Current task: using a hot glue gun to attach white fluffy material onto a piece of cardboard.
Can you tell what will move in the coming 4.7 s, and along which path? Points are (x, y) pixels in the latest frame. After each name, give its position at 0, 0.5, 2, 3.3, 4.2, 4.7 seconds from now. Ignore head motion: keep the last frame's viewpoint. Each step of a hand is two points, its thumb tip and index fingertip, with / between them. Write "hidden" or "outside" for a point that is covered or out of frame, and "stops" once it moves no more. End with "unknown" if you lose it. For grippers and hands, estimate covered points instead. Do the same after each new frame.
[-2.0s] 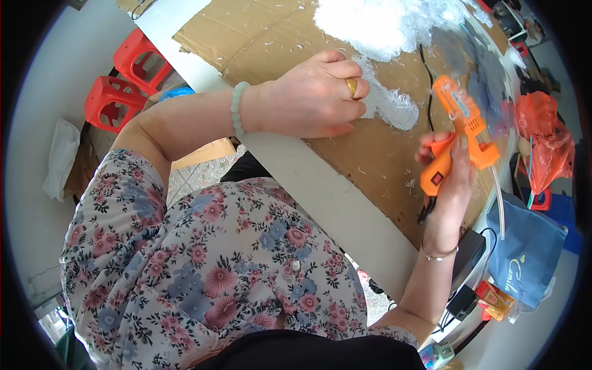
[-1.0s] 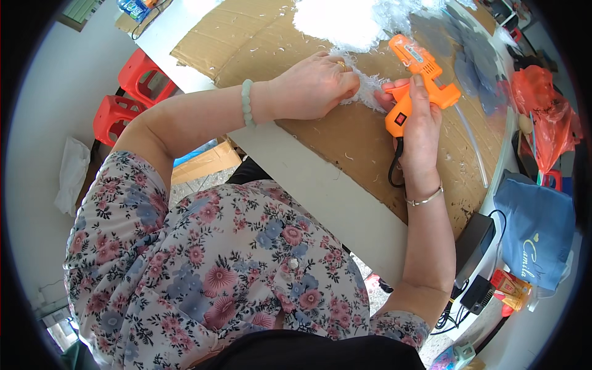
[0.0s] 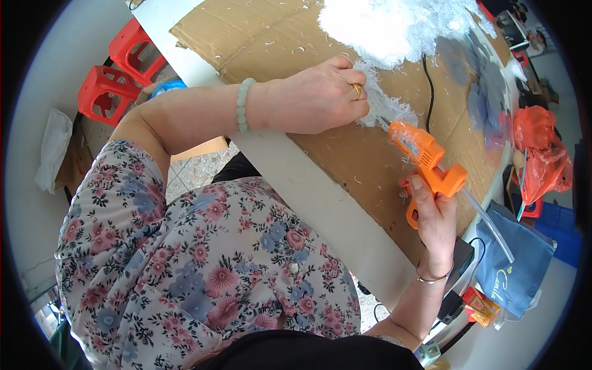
orange hot glue gun: (427, 162) (427, 156) (401, 141) (435, 100) (440, 97) (442, 97)
white fluffy wing-shaped piece: (381, 104) (381, 102) (375, 100) (387, 104) (380, 89) (387, 89)
left hand: (342, 110)/(350, 106) (346, 120)/(341, 115) (352, 89)/(378, 88) (357, 106)/(360, 103) (351, 83)/(357, 74) (364, 86)/(369, 84)
right hand: (413, 179)/(414, 167) (417, 172)/(415, 166) (392, 162)/(396, 155) (434, 97)/(417, 99) (438, 96)/(422, 98) (442, 97)/(423, 99)

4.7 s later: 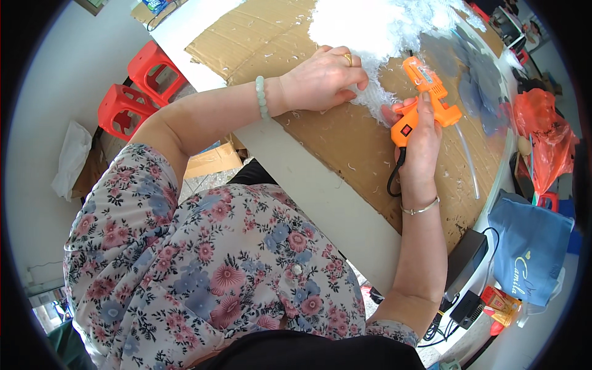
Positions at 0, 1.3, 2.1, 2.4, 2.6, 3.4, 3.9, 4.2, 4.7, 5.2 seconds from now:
orange hot glue gun: (428, 94) (431, 98) (433, 98) (434, 99) (434, 100) (448, 103) (479, 168) (443, 175) (441, 174) (441, 179)
white fluffy wing-shaped piece: (372, 92) (366, 90) (366, 90) (366, 90) (366, 90) (366, 90) (381, 109) (386, 113) (386, 121) (386, 121)
left hand: (351, 93)/(355, 89) (348, 57)/(347, 53) (365, 53)/(376, 49) (353, 63)/(361, 58) (358, 56)/(369, 51) (343, 34)/(370, 18) (358, 80)/(371, 84) (374, 97)/(374, 96) (369, 100)/(373, 104) (366, 100)/(378, 105)
right hand: (427, 94)/(409, 99) (432, 96)/(414, 102) (436, 99)/(415, 103) (437, 99)/(416, 106) (437, 99)/(415, 105) (451, 106)/(426, 106) (471, 177)/(457, 173) (428, 189)/(426, 182) (430, 183)/(425, 184) (430, 190)/(426, 190)

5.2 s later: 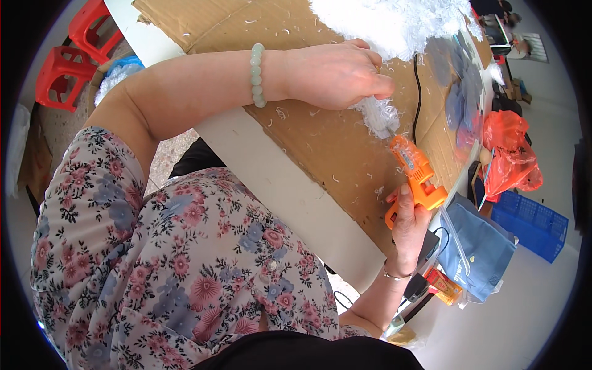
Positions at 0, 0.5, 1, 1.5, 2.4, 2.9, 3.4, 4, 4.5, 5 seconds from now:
orange hot glue gun: (417, 176) (411, 173) (406, 157) (408, 153) (448, 131) (428, 83) (427, 83) (446, 87) (436, 93) (425, 85)
white fluffy wing-shaped piece: (376, 112) (380, 112) (381, 107) (380, 105) (373, 97) (368, 91) (371, 95) (366, 87) (379, 95) (371, 84)
left hand: (362, 88)/(373, 96) (365, 87)/(374, 96) (370, 90)/(374, 92) (368, 87)/(375, 92) (351, 94)/(356, 91) (345, 93)/(356, 82) (352, 98)/(360, 97) (356, 76)/(363, 71) (365, 101)/(372, 97) (359, 83)/(355, 82)
right hand: (406, 185)/(400, 182) (399, 186)/(394, 182) (393, 171)/(390, 169) (396, 168)/(391, 166) (452, 130)/(433, 123) (433, 79)/(413, 74) (433, 77)/(414, 73) (450, 82)/(429, 75) (441, 84)/(423, 83) (428, 77)/(410, 78)

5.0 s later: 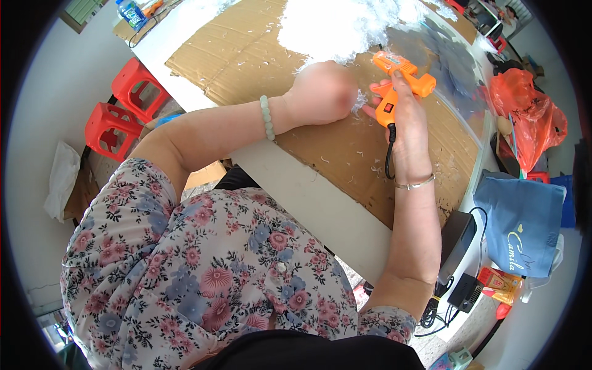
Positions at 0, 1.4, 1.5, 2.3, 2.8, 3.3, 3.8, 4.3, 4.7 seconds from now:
orange hot glue gun: (401, 80) (393, 76) (394, 76) (398, 81) (402, 79) (407, 78) (411, 77) (419, 84) (421, 83)
white fluffy wing-shaped piece: (357, 100) (359, 96) (358, 96) (346, 94) (343, 92) (344, 92) (351, 96) (332, 90) (332, 90)
left hand: (345, 103)/(341, 103) (340, 102)/(352, 102) (339, 101)/(351, 101) (328, 104)/(334, 100) (321, 127)/(330, 108) (326, 114)/(332, 95) (341, 129)/(346, 110) (342, 74)/(340, 74) (326, 56)/(342, 55)
right hand: (399, 71)/(386, 79) (387, 71)/(376, 78) (386, 72)/(375, 78) (393, 75)/(382, 82) unknown

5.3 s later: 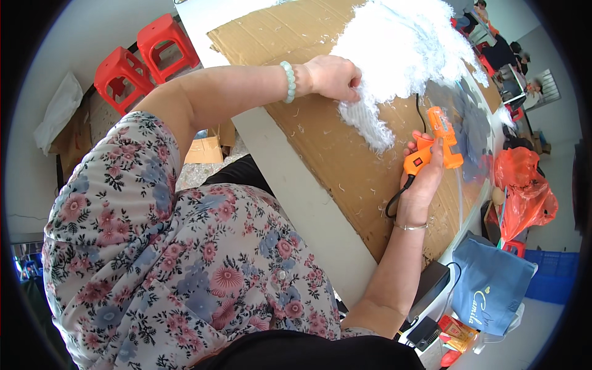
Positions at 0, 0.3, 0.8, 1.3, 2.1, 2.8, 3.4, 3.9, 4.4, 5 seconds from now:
orange hot glue gun: (440, 142) (438, 141) (434, 142) (434, 142) (432, 134) (389, 134) (393, 139) (425, 141) (417, 136) (420, 137)
white fluffy wing-shaped piece: (364, 118) (367, 124) (365, 124) (364, 128) (356, 131) (349, 130) (351, 131) (356, 135) stops
left hand: (358, 94)/(348, 89) (369, 97)/(356, 88) (365, 91)/(366, 90) (373, 95)/(372, 95) (360, 94)/(356, 97) (357, 95)/(353, 98) (354, 96)/(349, 99) (352, 103)/(348, 105) (321, 161)/(329, 130) (355, 112)/(353, 110)
right hand: (442, 140)/(426, 135) (438, 138)/(424, 134) (436, 140)/(420, 136) (435, 140)/(420, 137) (428, 138)/(412, 134) (380, 143)/(378, 143) (382, 149)/(380, 151) (419, 149)/(412, 147) (421, 139)/(401, 137) (425, 139)/(405, 135)

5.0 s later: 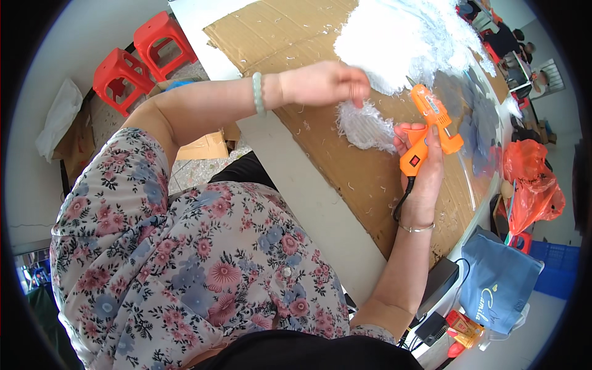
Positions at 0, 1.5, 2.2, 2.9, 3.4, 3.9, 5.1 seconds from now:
orange hot glue gun: (433, 125) (449, 126) (413, 154) (420, 155) (449, 156) (452, 154) (469, 168)
white fluffy wing-shaped piece: (366, 128) (370, 131) (361, 131) (364, 131) (372, 132) (372, 132) (371, 71)
left hand: (364, 100)/(363, 98) (366, 106)/(369, 109) (367, 106)/(369, 107) (360, 103)/(369, 112) (362, 110)/(377, 112) (373, 85)/(384, 86) (346, 67)/(373, 45)
right hand: (437, 127)/(417, 123) (451, 130)/(432, 121) (403, 164)/(404, 156) (412, 164)/(409, 161) (450, 163)/(434, 161) (452, 163)/(438, 157) (474, 171)/(459, 162)

